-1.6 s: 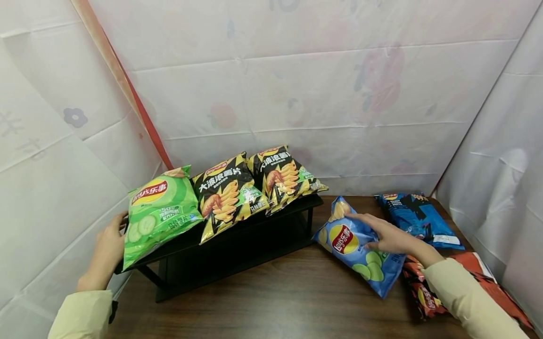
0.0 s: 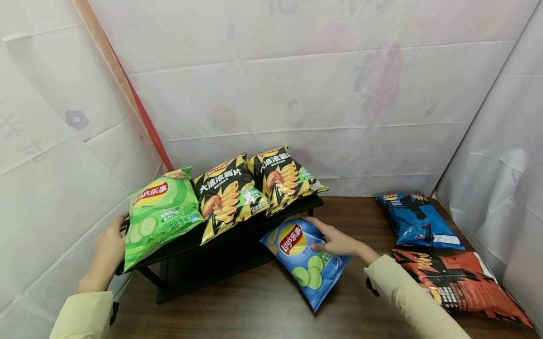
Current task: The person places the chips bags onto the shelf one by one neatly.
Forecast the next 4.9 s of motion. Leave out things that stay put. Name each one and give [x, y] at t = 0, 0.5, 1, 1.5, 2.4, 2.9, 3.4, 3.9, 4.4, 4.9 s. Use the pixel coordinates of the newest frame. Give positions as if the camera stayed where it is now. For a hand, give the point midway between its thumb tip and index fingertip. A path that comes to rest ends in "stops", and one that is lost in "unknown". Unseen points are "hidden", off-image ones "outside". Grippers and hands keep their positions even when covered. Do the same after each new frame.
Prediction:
light blue lime Lay's chips bag: [305, 258] [294, 249] [289, 246] [287, 245] [284, 245] [271, 245] [259, 247] [250, 249] [239, 251] [225, 254]
right hand: [299, 232] [293, 224] [294, 224] [291, 229] [292, 246] [277, 244] [268, 245] [262, 242] [254, 242] [239, 248]

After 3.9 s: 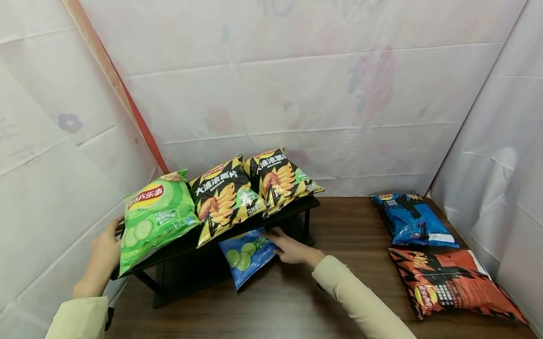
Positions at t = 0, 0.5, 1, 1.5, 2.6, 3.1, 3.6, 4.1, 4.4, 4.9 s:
light blue lime Lay's chips bag: [247, 250] [236, 253] [222, 257] [211, 261] [191, 265] stops
right hand: [259, 244] [251, 244] [236, 250] [227, 254] [209, 259] [208, 258] [228, 262] [260, 261] [280, 257] [318, 241]

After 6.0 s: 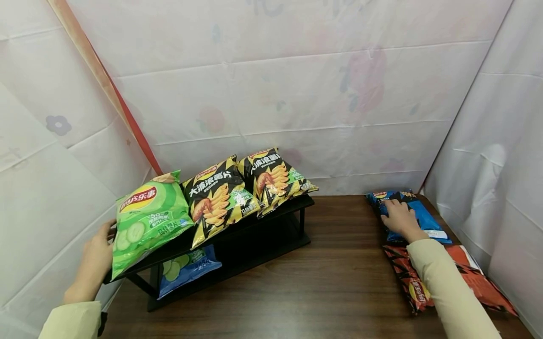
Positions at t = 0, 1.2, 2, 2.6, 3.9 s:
black and blue wavy chips bag: [406, 218] [407, 217] [406, 217] [403, 217] [383, 212]
right hand: [376, 209] [388, 222] [391, 223] [392, 220] [385, 209]

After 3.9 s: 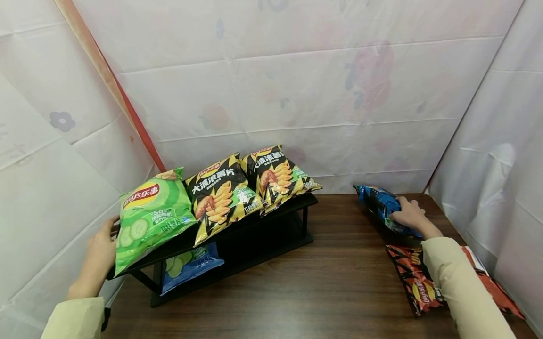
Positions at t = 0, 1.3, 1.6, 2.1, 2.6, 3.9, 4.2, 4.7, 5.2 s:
black and blue wavy chips bag: [388, 211] [373, 208] [367, 208] [361, 208] [361, 208] [366, 209] [368, 212] stops
right hand: [389, 208] [377, 203] [372, 202] [367, 202] [369, 202] [377, 199] [377, 201] [375, 203] [373, 209]

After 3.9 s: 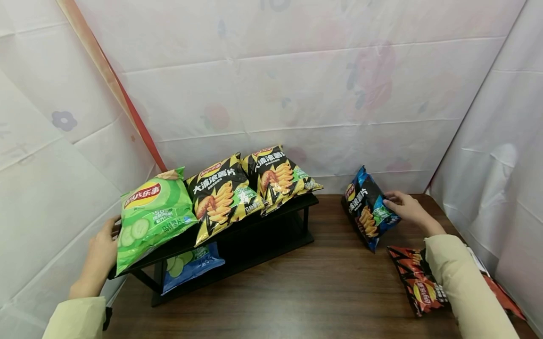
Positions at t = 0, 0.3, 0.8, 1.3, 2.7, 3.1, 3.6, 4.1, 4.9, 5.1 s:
black and blue wavy chips bag: [367, 209] [369, 213] [367, 214] [367, 216] [368, 218] [368, 219] [368, 218] [366, 217] [355, 229] [354, 234]
right hand: [378, 199] [378, 202] [376, 203] [374, 209] [378, 213] [378, 211] [377, 210] [374, 208] [362, 218] [361, 222]

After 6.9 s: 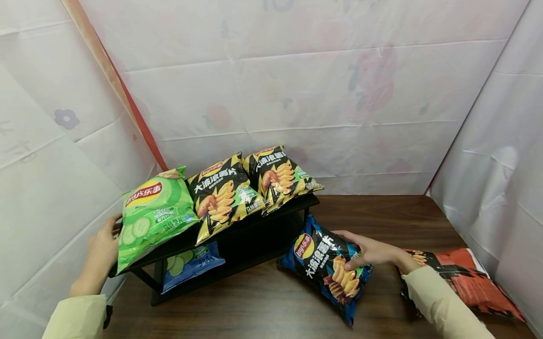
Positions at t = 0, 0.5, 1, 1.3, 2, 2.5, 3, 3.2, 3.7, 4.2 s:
black and blue wavy chips bag: [325, 261] [308, 263] [289, 254] [282, 249] [266, 244] [258, 245] [253, 244] [246, 244] [238, 244] [231, 246]

